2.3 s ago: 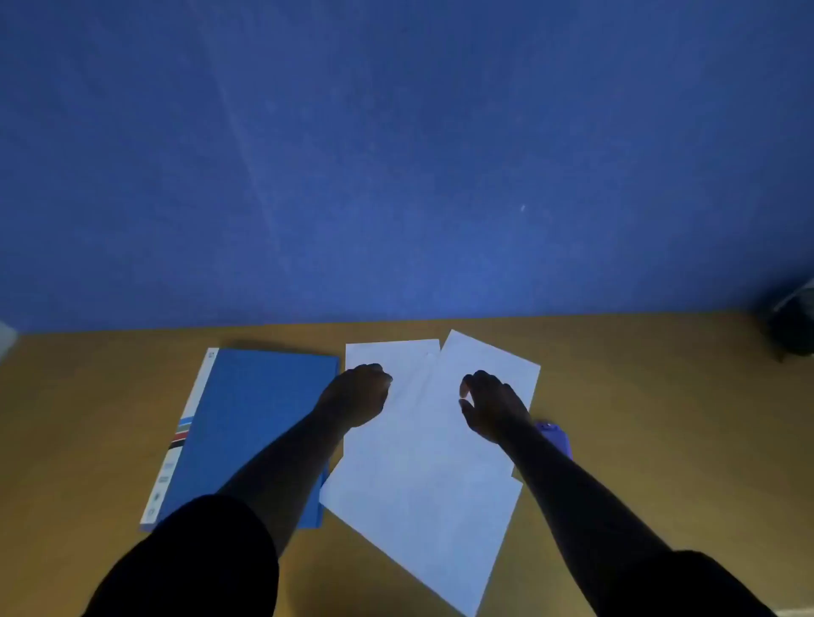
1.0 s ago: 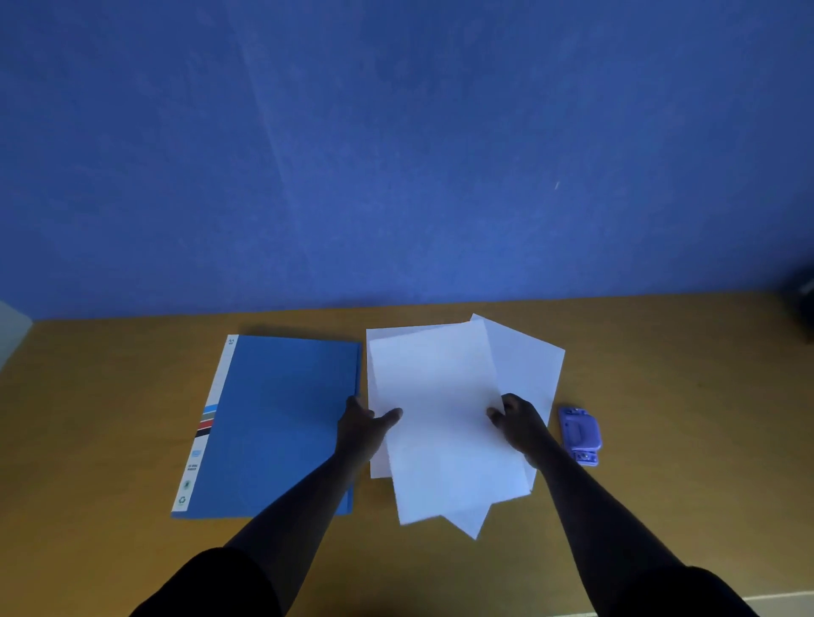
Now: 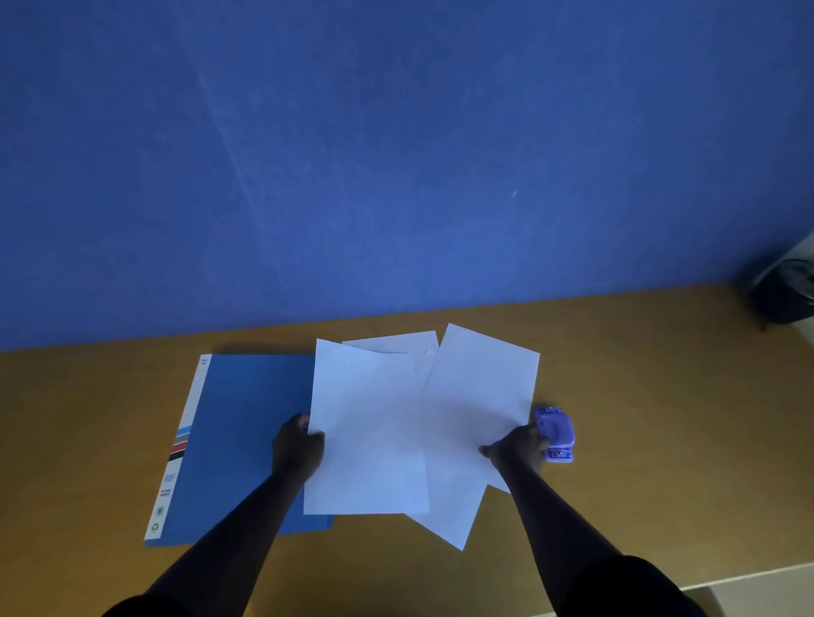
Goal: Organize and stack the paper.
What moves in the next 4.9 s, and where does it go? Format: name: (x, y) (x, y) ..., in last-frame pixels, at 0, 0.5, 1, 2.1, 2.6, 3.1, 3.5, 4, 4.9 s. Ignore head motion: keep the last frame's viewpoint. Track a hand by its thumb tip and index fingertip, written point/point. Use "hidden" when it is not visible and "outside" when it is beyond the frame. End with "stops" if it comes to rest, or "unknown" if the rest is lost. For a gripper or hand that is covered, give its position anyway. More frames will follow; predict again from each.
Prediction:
white paper sheet: (366, 430) (356, 432) (345, 436) hidden hidden hidden hidden hidden hidden
white paper sheet: (477, 397) (478, 404) (454, 389) (352, 437) (349, 426) (332, 433) (305, 444) (259, 443) hidden
white paper sheet: (452, 502) (452, 502) (452, 502) (452, 502) (449, 480) (448, 467) (422, 445) (233, 488) (302, 415)
white paper sheet: (410, 345) (410, 345) (410, 345) (410, 345) (410, 345) (410, 345) (410, 345) (410, 370) (412, 406)
left hand: (318, 436)/(322, 428) (308, 437)/(313, 430) (293, 447)/(305, 434) (320, 431)/(319, 423) (303, 439)/(305, 416) (292, 441)/(293, 416) (274, 448)/(277, 421) (287, 441)/(288, 416) (288, 436)/(282, 415)
right hand: (477, 450)/(530, 436) (492, 456)/(523, 441) (510, 412)/(514, 397) (412, 446)/(420, 424) unknown

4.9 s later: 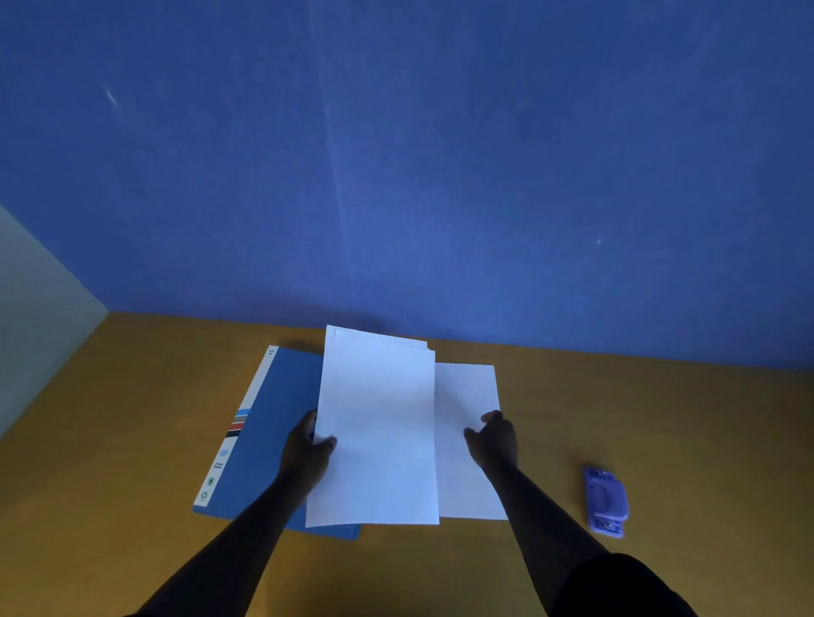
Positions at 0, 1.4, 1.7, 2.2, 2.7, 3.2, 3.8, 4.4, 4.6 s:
white paper sheet: (375, 430) (246, 515) (186, 553) hidden hidden hidden hidden hidden hidden
white paper sheet: (460, 439) (407, 441) (386, 454) (394, 455) (476, 420) (491, 396) (502, 400) (489, 392) (455, 367)
left hand: (334, 439)/(332, 418) (330, 437)/(332, 413) (346, 435)/(350, 413) (378, 419)/(383, 410) (421, 417)/(417, 404) (432, 389)/(428, 386) (445, 396)/(437, 387) (438, 393)/(431, 387) (418, 373)/(411, 367)
right hand: (469, 433)/(482, 420) (481, 425)/(478, 422) (460, 423)/(466, 435) (468, 425)/(471, 419) (499, 421)/(505, 405) (501, 401)/(502, 396) (501, 405)/(506, 395) (498, 407)/(502, 398) (504, 405)/(503, 402)

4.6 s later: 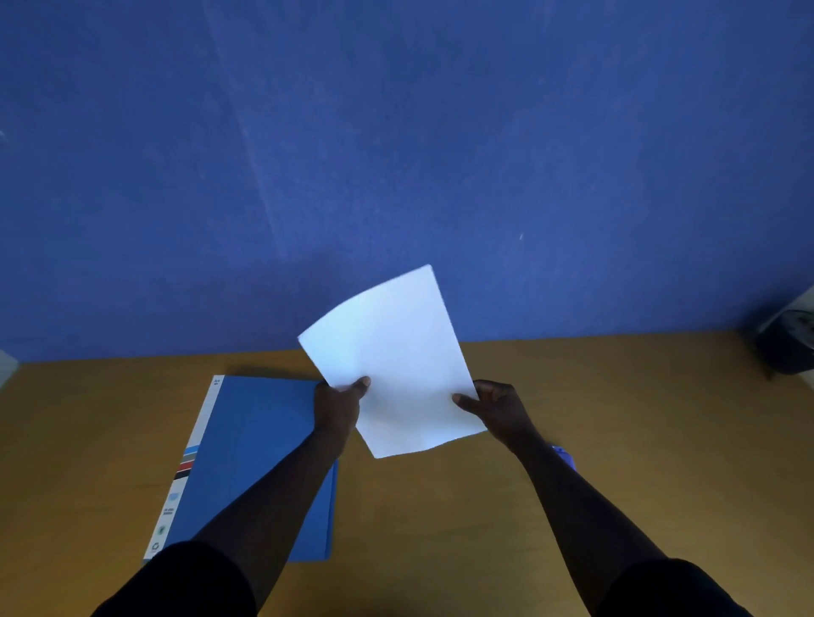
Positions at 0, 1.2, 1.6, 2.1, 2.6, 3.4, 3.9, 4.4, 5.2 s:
white paper sheet: (394, 366) (413, 405) (425, 389) (434, 387) (437, 390) (422, 396) (416, 399) (422, 400) (430, 392)
left hand: (370, 380)/(363, 375) (351, 405)/(348, 391) (367, 415)/(360, 401) (380, 412)/(367, 404) (384, 410)/(371, 399) (371, 409)/(367, 398) (367, 426)/(364, 411) (373, 445)/(372, 428) (383, 435)/(380, 418)
right hand: (455, 398)/(454, 395) (467, 398)/(468, 383) (471, 408)/(478, 392) (470, 411)/(477, 394) (476, 410)/(485, 396) (472, 406)/(474, 398) (470, 409)/(471, 396) (481, 418)/(483, 403) (500, 427)/(495, 411)

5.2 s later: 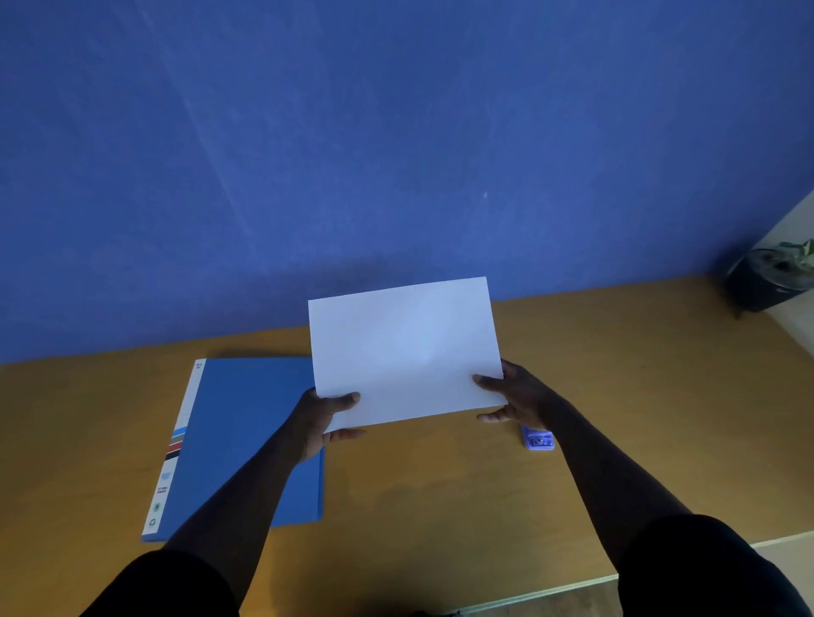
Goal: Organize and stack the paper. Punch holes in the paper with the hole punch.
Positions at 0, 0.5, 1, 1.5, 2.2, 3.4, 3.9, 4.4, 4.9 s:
white paper sheet: (404, 354) (409, 348) (415, 351) (415, 351) (397, 348) (350, 337) (359, 342) (370, 343) (366, 341)
purple hole punch: (538, 436) (538, 436) (538, 436) (538, 436) (531, 422) (400, 401) (398, 400) (401, 399) (401, 394)
left hand: (361, 399)/(358, 384) (372, 394)/(363, 377) (374, 385)/(368, 374) (376, 385)/(369, 371) (358, 387)/(352, 371) (318, 385)/(311, 371) (321, 388)/(316, 375) (331, 388)/(325, 379) (337, 391)/(330, 378)
right hand: (473, 381)/(470, 367) (475, 372)/(473, 362) (479, 373)/(480, 364) (498, 364)/(495, 369) (529, 411)/(539, 421) (391, 401)/(390, 395) (389, 396)/(394, 393) (393, 395)/(398, 394) (395, 390)/(398, 387)

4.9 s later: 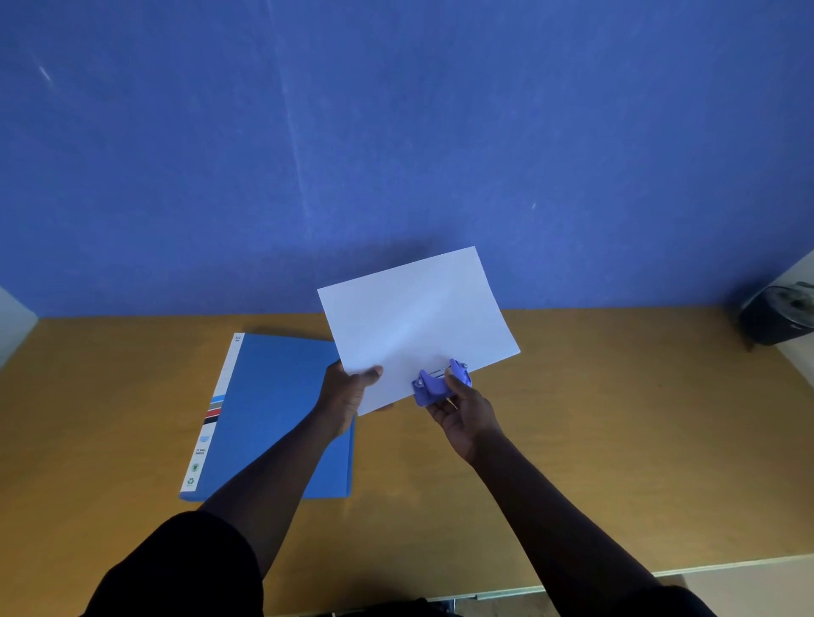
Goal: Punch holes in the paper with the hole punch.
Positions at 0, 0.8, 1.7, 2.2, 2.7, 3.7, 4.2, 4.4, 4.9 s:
white paper sheet: (417, 328) (418, 337) (404, 337) (402, 338) (401, 341) (405, 334) stops
purple hole punch: (440, 383) (438, 382) (446, 383) (447, 377) (449, 370) (431, 369) stops
left hand: (385, 372)/(380, 359) (384, 369)/(376, 360) (376, 361)/(368, 351) (374, 362)/(363, 351) (374, 364)/(366, 352) stops
right hand: (441, 376)/(441, 375) (438, 377)/(436, 373) (451, 377)/(447, 375) (453, 365)/(451, 365) (453, 359)/(453, 358) (434, 364)/(432, 361) stops

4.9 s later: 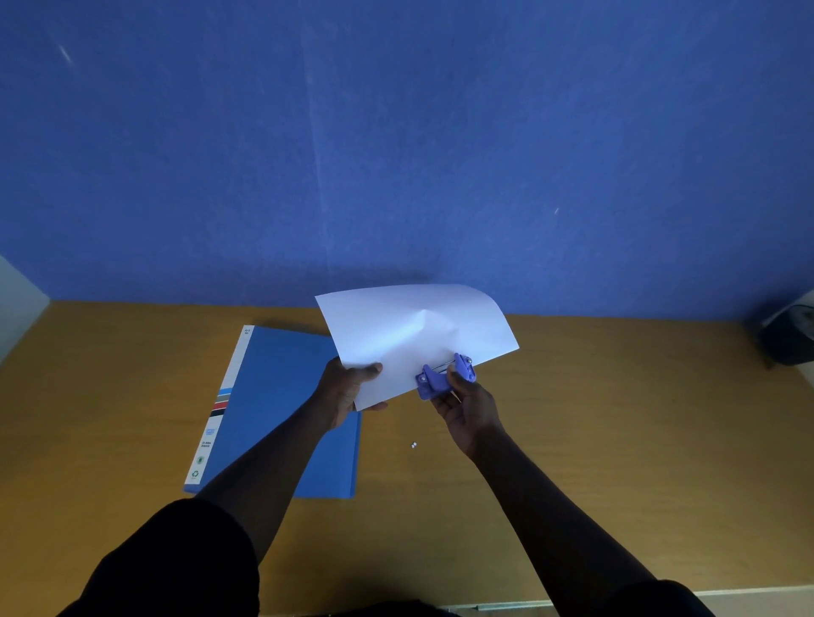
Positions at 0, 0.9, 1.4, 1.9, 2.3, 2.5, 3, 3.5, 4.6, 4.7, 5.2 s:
white paper sheet: (418, 336) (420, 338) (420, 339) (420, 340) (420, 339) (422, 339) (421, 336) (419, 337) (425, 339) (426, 339) (435, 348)
purple hole punch: (445, 377) (445, 379) (446, 381) (446, 383) (446, 383) (448, 381) (446, 380) (445, 380) (501, 422) (507, 422) (517, 425)
right hand: (446, 371)/(444, 364) (446, 375)/(447, 369) (447, 376)/(445, 370) (447, 380)/(445, 373) (445, 382)/(444, 374) (447, 382)/(445, 372) (444, 384)/(445, 372) (446, 377)/(442, 369) (492, 414)/(502, 404) (499, 414)/(504, 409) (524, 419)/(528, 424)

